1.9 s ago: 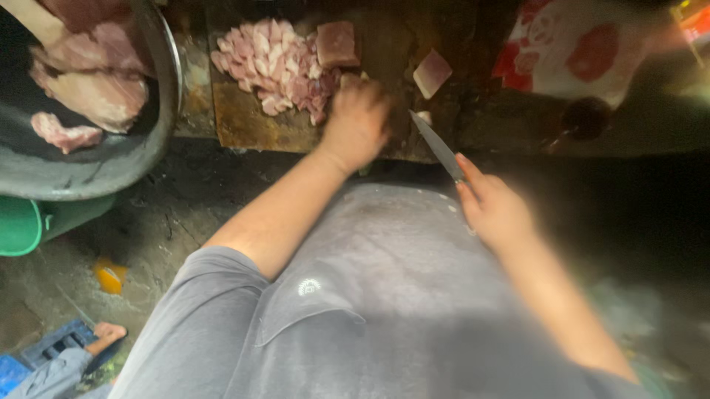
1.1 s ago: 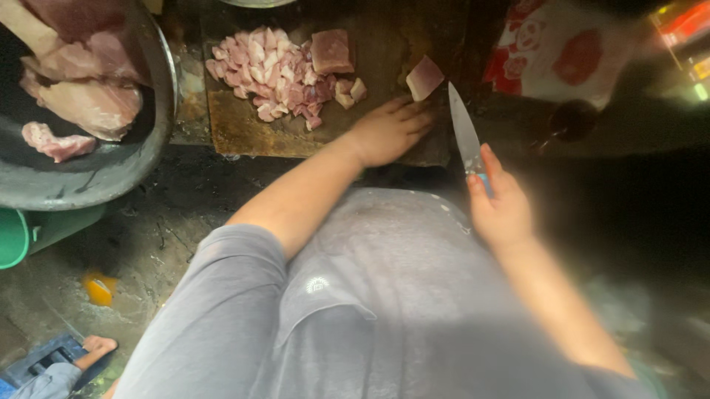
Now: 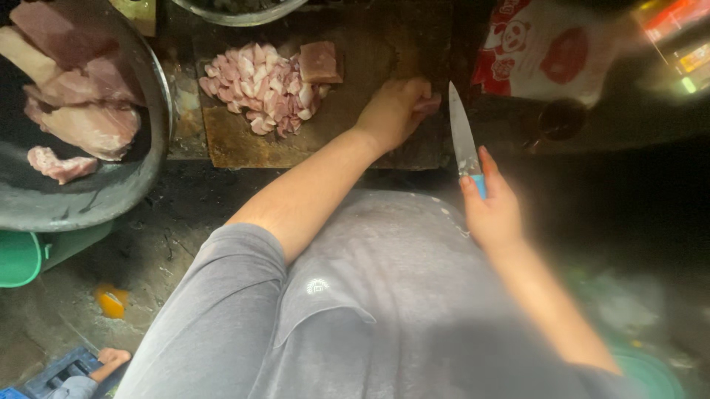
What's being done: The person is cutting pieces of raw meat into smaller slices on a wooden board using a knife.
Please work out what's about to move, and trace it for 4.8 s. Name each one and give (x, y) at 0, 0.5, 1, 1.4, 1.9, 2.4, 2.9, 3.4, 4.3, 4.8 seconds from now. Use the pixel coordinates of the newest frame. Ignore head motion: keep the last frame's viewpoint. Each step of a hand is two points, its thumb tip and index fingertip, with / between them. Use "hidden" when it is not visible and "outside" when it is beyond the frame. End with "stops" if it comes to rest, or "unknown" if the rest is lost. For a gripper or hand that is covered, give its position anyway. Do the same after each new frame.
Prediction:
blue-handled kitchen knife: (466, 150) (421, 142) (392, 148) (376, 135) (397, 156) (403, 131) (383, 149) (359, 132) (388, 148) (398, 166)
small flat piece of raw meat: (427, 102) (355, 118) (355, 115) (355, 113) (355, 113) (373, 81) stops
left hand: (429, 106)/(424, 93) (338, 143)/(351, 122) (349, 126)/(347, 110) (347, 124)/(344, 108) (342, 133)/(343, 110) (330, 141)/(350, 117) (337, 129)/(338, 122) (333, 130)/(340, 123) (345, 128)/(348, 123) (321, 120)/(322, 107)
right hand: (463, 179)/(482, 146) (431, 178)/(435, 142) (407, 177)/(402, 144) (391, 159)/(381, 125) (419, 184)/(409, 152) (415, 160)/(411, 125) (407, 178)/(395, 147) (370, 146)/(357, 115) (408, 177)/(397, 144) (426, 197)/(413, 165)

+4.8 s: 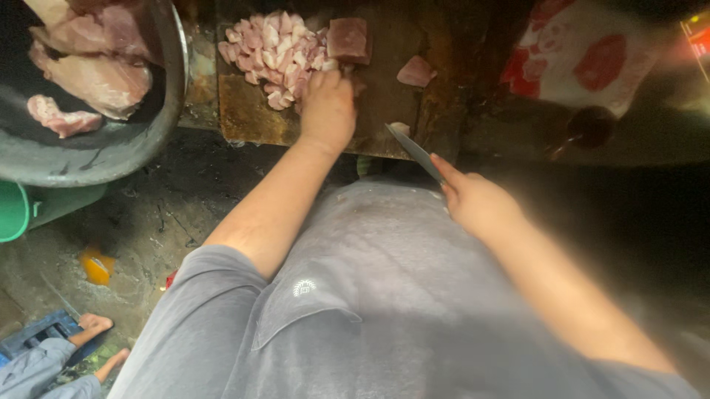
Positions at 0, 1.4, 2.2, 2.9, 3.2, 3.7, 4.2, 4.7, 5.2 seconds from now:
blue-handled kitchen knife: (422, 157) (443, 142) (388, 114) (415, 145) (408, 136) (417, 158) (418, 131) (421, 132) (401, 128)
small flat piece of raw meat: (416, 72) (391, 105) (386, 101) (385, 105) (385, 104) (384, 105) (382, 97) stops
left hand: (347, 101)/(350, 88) (373, 123)/(383, 93) (371, 112)/(371, 105) (377, 116)/(370, 110) (373, 118)/(370, 110) (360, 111)/(364, 95) (377, 105)/(377, 97) (375, 102)/(376, 93) (373, 101)/(374, 87)
right hand: (447, 192)/(437, 158) (453, 180)/(456, 145) (402, 141)/(393, 107) (436, 181)/(429, 147) (429, 169)/(418, 135) (439, 192)/(432, 158) (436, 169)/(431, 132) (438, 167)/(431, 133) (417, 158)/(410, 120)

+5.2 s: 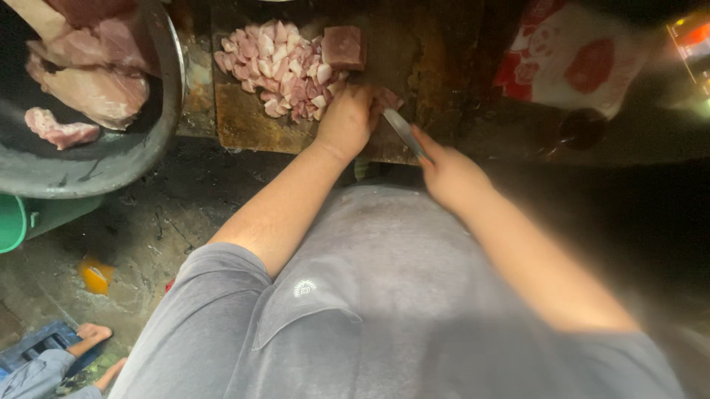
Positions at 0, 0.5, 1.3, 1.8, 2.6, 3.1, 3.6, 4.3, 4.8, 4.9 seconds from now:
blue-handled kitchen knife: (405, 132) (436, 142) (420, 140) (446, 154) (419, 141) (450, 174) (467, 172) (465, 171) (463, 167) (459, 171)
small flat piece of raw meat: (388, 99) (399, 103) (397, 102) (400, 109) (397, 102) hidden hidden hidden hidden hidden
thick block of raw meat: (343, 47) (343, 47) (343, 47) (343, 47) (343, 47) (343, 47) (352, 51) (339, 67) (363, 120) (358, 116)
left hand: (377, 106)/(378, 92) (396, 110)/(403, 90) (379, 98)/(385, 90) (401, 128)/(399, 106) (378, 104)/(380, 95) (377, 118)/(398, 100) (354, 75)/(359, 32) (336, 85)/(328, 34) (369, 119)/(368, 85) (365, 131)/(364, 96)
right hand: (421, 161)/(413, 125) (450, 179)/(450, 143) (439, 171)/(433, 137) (458, 189)/(459, 152) (435, 169)/(428, 134) (469, 206)/(465, 174) (483, 204)/(482, 172) (481, 207)/(481, 173) (471, 205)/(478, 177) (468, 211)/(474, 184)

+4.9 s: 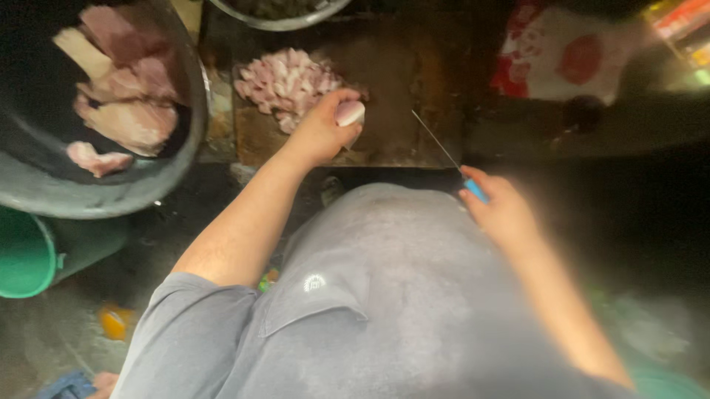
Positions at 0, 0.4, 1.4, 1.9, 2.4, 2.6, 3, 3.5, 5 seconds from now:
blue-handled kitchen knife: (450, 158) (439, 147) (402, 137) (383, 119) (383, 119) (403, 140) (380, 120) (381, 123) (378, 129)
thick block of raw meat: (351, 114) (372, 127) stops
left hand: (358, 128)/(355, 97) (367, 143)/(366, 121) (367, 140)/(368, 127) stops
right hand: (463, 195)/(466, 170) (460, 183)/(459, 158) (421, 158)/(436, 171) (403, 143)/(417, 153) (404, 143)/(416, 155) (420, 158)/(433, 167) (397, 142)/(410, 151) (399, 146)/(414, 151) (394, 150)/(410, 154)

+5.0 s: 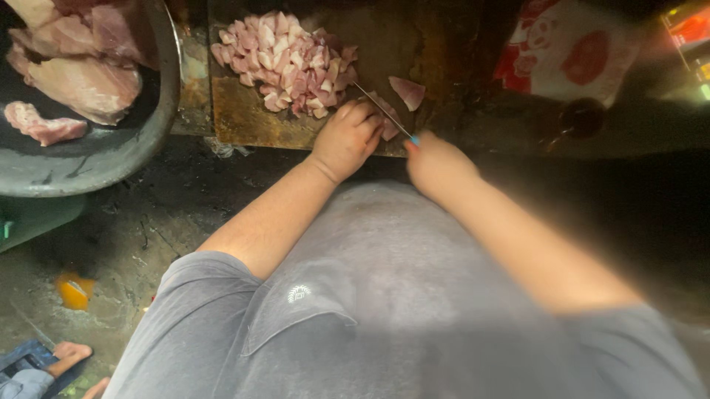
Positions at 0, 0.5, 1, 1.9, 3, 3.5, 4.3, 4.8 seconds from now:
blue-handled kitchen knife: (394, 121) (390, 114) (427, 146) (386, 119) (381, 117) (388, 117) (428, 140) (419, 135)
thick block of raw meat: (384, 117) (382, 116) (382, 119) (378, 124) (376, 121) (373, 120) (386, 132) (374, 136)
oblong slice of raw meat: hidden hidden hidden hidden (377, 102) (377, 102) (411, 106) (407, 104)
left hand: (379, 133)/(382, 119) (381, 132)/(383, 119) (375, 133)/(378, 116) (367, 128)/(369, 117) (365, 124)/(368, 113) (365, 129)/(365, 117) (363, 141)/(372, 128) (360, 146)/(356, 140)
right hand: (410, 146)/(424, 151) (408, 141)/(422, 145) (446, 170)/(462, 176) (404, 146)/(420, 151) (399, 141)/(413, 146) (403, 142)/(417, 148) (443, 162)/(459, 173) (433, 152)/(447, 159)

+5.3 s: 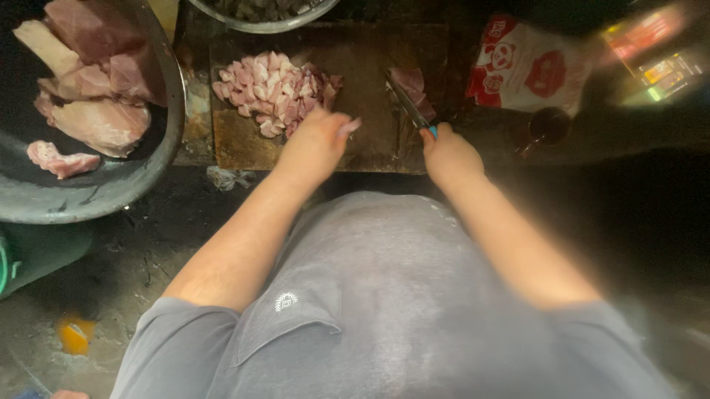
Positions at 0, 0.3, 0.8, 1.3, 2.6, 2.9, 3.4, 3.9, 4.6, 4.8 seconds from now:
blue-handled kitchen knife: (414, 111) (413, 128) (388, 146) (382, 138) (375, 131) (386, 148) (408, 145) (400, 145) (409, 166) (410, 143)
thick block of raw meat: (349, 126) (367, 117) (360, 109) (362, 108) (362, 108) (364, 111) (372, 119) stops
triangular slice of raw meat: (409, 80) (398, 70) stops
oblong slice of raw meat: (409, 93) (394, 86) stops
left hand: (344, 133)/(347, 122) (340, 145)/(354, 134) (343, 126)/(340, 121) (345, 129)/(348, 125) (352, 123)/(346, 120) (337, 119)/(336, 108) (366, 126)/(369, 120) (366, 125)/(360, 119) (349, 122)/(353, 108) (374, 123)/(363, 116)
right hand: (425, 131)/(439, 140) (428, 161)/(437, 154) (405, 169)/(398, 144) (398, 156)/(390, 129) (387, 150)/(379, 122) (408, 174)/(398, 147) (425, 176)/(423, 147) (420, 176)/(413, 149) (428, 190)/(422, 162) (424, 171)/(422, 141)

